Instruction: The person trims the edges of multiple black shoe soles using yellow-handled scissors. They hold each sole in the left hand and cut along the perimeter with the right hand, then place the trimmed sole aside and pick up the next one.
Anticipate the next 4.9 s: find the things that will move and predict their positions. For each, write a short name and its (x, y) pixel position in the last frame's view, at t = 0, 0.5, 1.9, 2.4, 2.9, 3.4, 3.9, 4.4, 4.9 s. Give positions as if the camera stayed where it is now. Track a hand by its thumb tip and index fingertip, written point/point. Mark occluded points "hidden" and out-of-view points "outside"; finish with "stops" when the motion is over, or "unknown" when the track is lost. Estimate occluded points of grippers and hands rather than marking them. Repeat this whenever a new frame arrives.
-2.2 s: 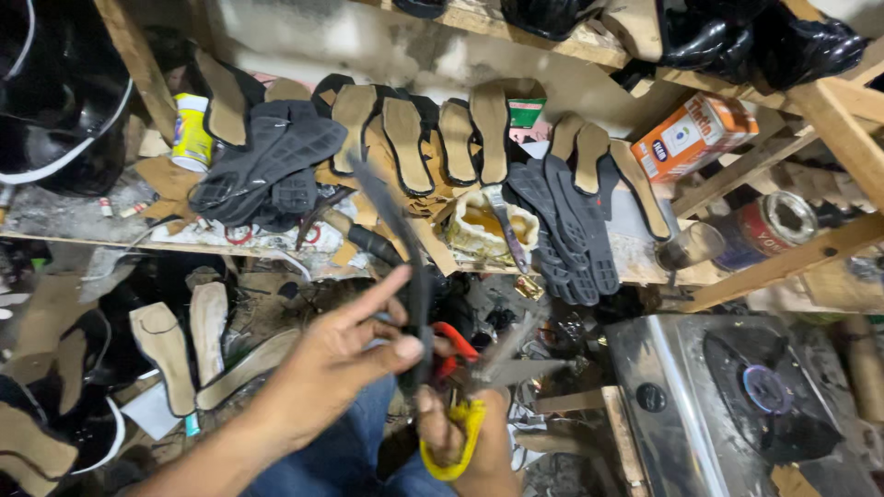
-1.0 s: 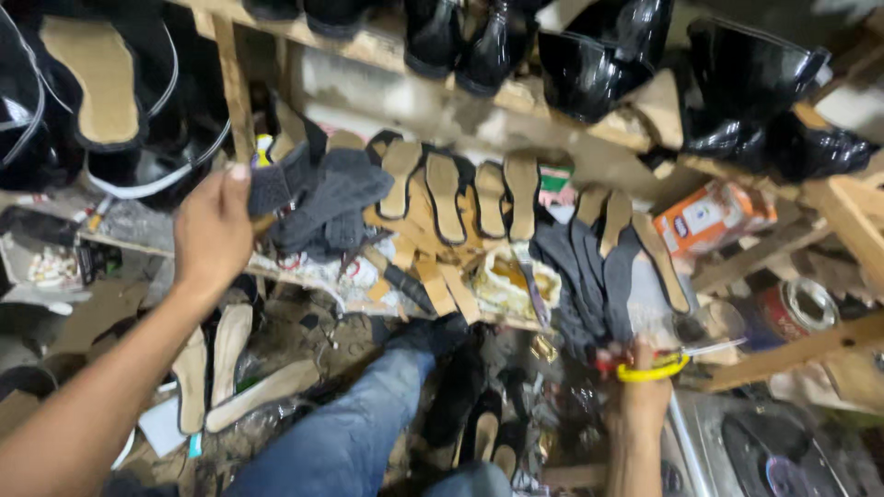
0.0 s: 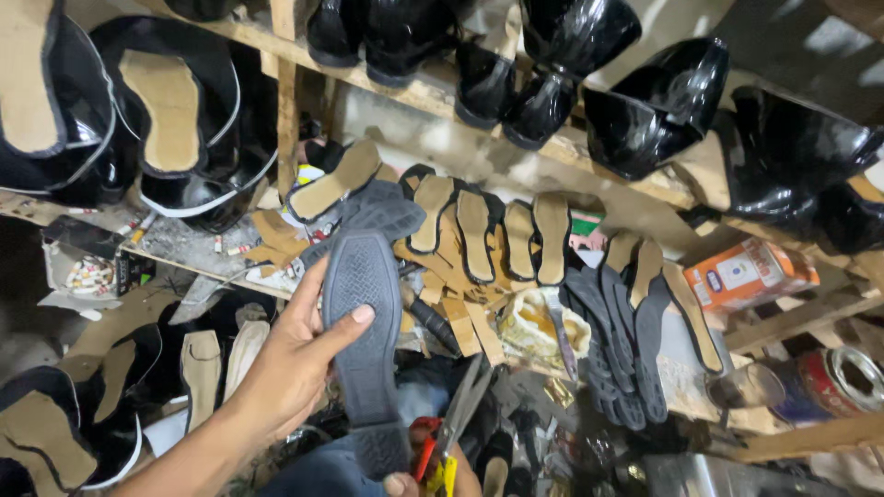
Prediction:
yellow and red handled scissors: (445, 442) (427, 464) (441, 493) (429, 494) (436, 471) (445, 456) (440, 490) (431, 493) (425, 483)
black rubber shoe sole: (366, 352) (395, 415) (372, 424) (359, 417) (347, 400) (393, 353) (392, 320) (388, 273) (383, 276)
left hand: (365, 314)/(357, 255) (399, 409)/(404, 314) (379, 430)/(417, 369) (367, 430)/(415, 375) (370, 401)/(398, 357) (384, 395)/(403, 324) (403, 380)/(405, 288) (404, 381)/(411, 281) (388, 374)/(402, 270)
right hand: (435, 437)/(421, 430) (404, 469)/(411, 416) outside/(406, 472) outside/(398, 486) outside/(418, 480) (444, 466)/(397, 438) outside/(383, 451) outside/(388, 466) outside/(395, 476)

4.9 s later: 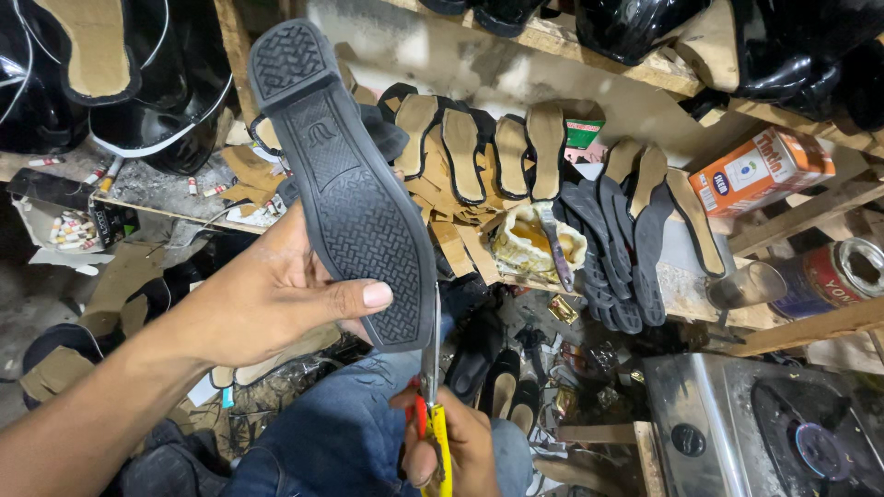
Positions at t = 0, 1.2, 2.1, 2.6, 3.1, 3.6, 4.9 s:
black rubber shoe sole: (348, 191) (360, 223) (376, 321) (379, 322) (379, 376) (367, 375) (346, 298)
left hand: (374, 296)/(380, 192) (383, 312)/(388, 197) (386, 308)/(398, 238) (384, 294)/(397, 231) (404, 340)/(424, 279) (392, 363)/(423, 266) (368, 317)/(410, 264)
right hand: (400, 417)/(403, 392) (405, 426)/(405, 385) (408, 428)/(406, 377) (410, 435)/(404, 371) (418, 433)/(410, 367) (430, 448)/(402, 370) (392, 433)/(396, 393)

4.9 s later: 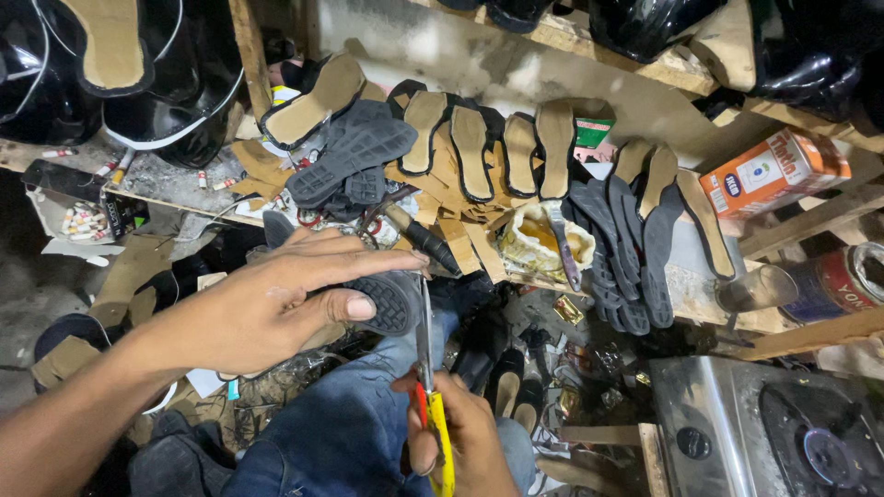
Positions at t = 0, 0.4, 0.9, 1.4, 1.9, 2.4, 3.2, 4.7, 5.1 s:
yellow and red handled scissors: (427, 385) (429, 384) (436, 359) (426, 387) (427, 396) (423, 392) (439, 409) (450, 403) (603, 377)
black rubber shoe sole: (352, 293) (343, 287) (423, 241) (311, 171) (349, 162) (380, 165) (386, 250) (360, 267) (498, 317)
left hand: (374, 313)/(417, 260) (366, 312)/(416, 272) (368, 287)/(372, 221) (384, 286)/(362, 182) (383, 280)/(374, 163) (380, 299)/(405, 189) (394, 294)/(391, 220) (375, 292)/(365, 218) (341, 334)/(366, 299)
right hand: (395, 429)/(400, 389) (416, 417)/(412, 388) (412, 396)/(406, 360) (432, 466)/(395, 362) (419, 445)/(394, 393) (404, 435)/(396, 393) (408, 425)/(392, 386) (395, 418)/(447, 360) (531, 355)/(542, 340)

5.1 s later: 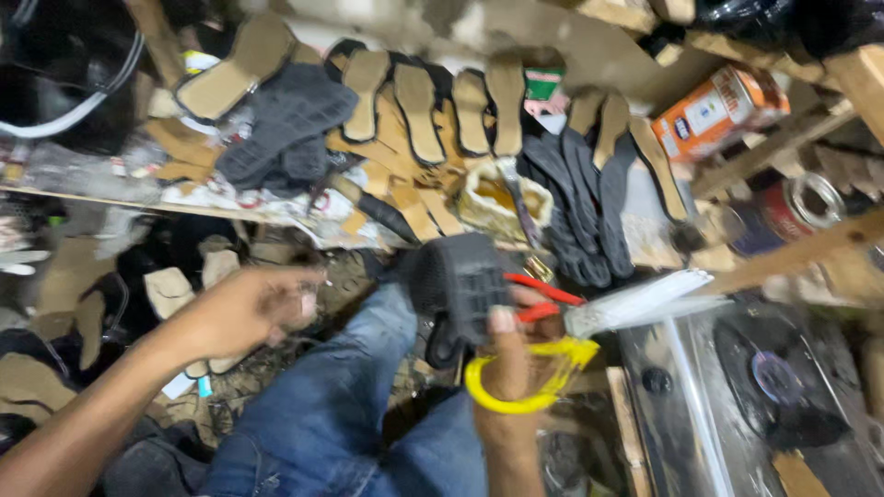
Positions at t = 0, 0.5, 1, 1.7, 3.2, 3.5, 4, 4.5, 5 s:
yellow and red handled scissors: (569, 329) (673, 244) (430, 301) (271, 374) (428, 291) (453, 320) (446, 289) (421, 347) (408, 355)
black rubber shoe sole: (463, 283) (602, 187) (585, 194) stops
black rubber shoe sole: (286, 131) (286, 131) (286, 131) (286, 131) (286, 131) (298, 131) (342, 223) (319, 268) (349, 310)
tan insole with black edging: (610, 128) (610, 128) (610, 128) (611, 126) (640, 160) stops
left hand: (307, 319)/(330, 279) (283, 260)/(278, 232) (409, 337)/(432, 293) (274, 360)/(288, 366) (374, 231)/(373, 191) (280, 176)/(261, 137) (347, 267)/(343, 221) (330, 229)/(323, 168) (362, 295)/(352, 208)
right hand: (498, 316)/(509, 300) (627, 228)/(631, 231) (441, 340)/(449, 296) (591, 147)/(601, 159) (415, 342)/(433, 305) (442, 343)/(446, 320) (409, 335)/(420, 309) (380, 383)/(400, 334) (404, 371)/(392, 335)

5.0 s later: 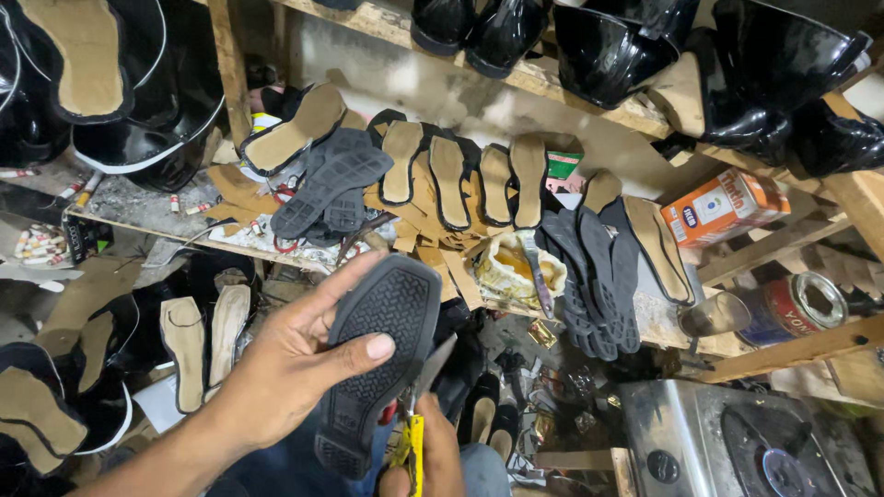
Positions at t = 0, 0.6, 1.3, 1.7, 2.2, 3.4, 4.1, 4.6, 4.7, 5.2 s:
yellow and red handled scissors: (413, 411) (412, 413) (416, 422) (418, 444) (415, 443) (416, 418) (416, 428) (412, 430) (415, 427) (418, 421)
black rubber shoe sole: (373, 362) (365, 360) (352, 367) (341, 373) (327, 363) (350, 270) (341, 228) (349, 233) (351, 234) (370, 248)
left hand: (381, 347)/(379, 262) (374, 331)/(379, 250) (372, 349)/(396, 288) (364, 378)/(407, 329) (340, 377)/(390, 329) (378, 334)/(354, 230) (378, 334)/(363, 229) (374, 344)/(381, 248) (373, 346)/(378, 250) (370, 369)/(398, 271)
right hand: (409, 429)/(397, 388) (397, 465)/(398, 391) (407, 482)/(387, 426) (429, 425)/(387, 407) (398, 468)/(390, 446) (392, 433)/(370, 399) (403, 477)/(381, 419) (392, 456)/(395, 408) (398, 448)/(398, 409) (399, 482)/(391, 421)

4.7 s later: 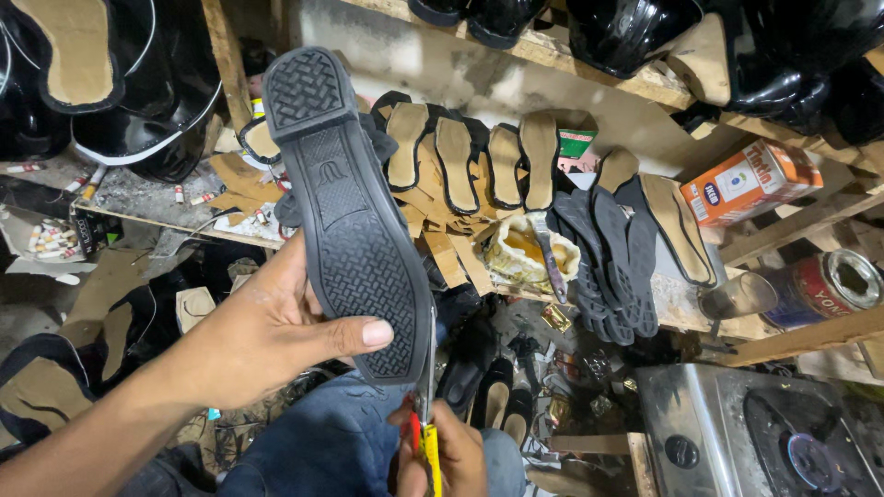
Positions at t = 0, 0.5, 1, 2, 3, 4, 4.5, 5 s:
black rubber shoe sole: (348, 221) (368, 235) (369, 263) (373, 364) (371, 362) (362, 337) (334, 305) (330, 298)
left hand: (378, 335)/(382, 236) (375, 359)/(402, 258) (387, 333)/(403, 252) (380, 319)/(392, 264) (374, 332)/(397, 301) (371, 350)/(407, 297) (351, 330)/(401, 295) (337, 326)/(403, 296)
right hand: (408, 435)/(409, 396) (409, 469)/(402, 407) (391, 446)/(402, 395) (388, 455)/(406, 396) (403, 477)/(404, 375) (419, 487)/(391, 384) (391, 465)/(388, 420) (401, 445)/(399, 410)

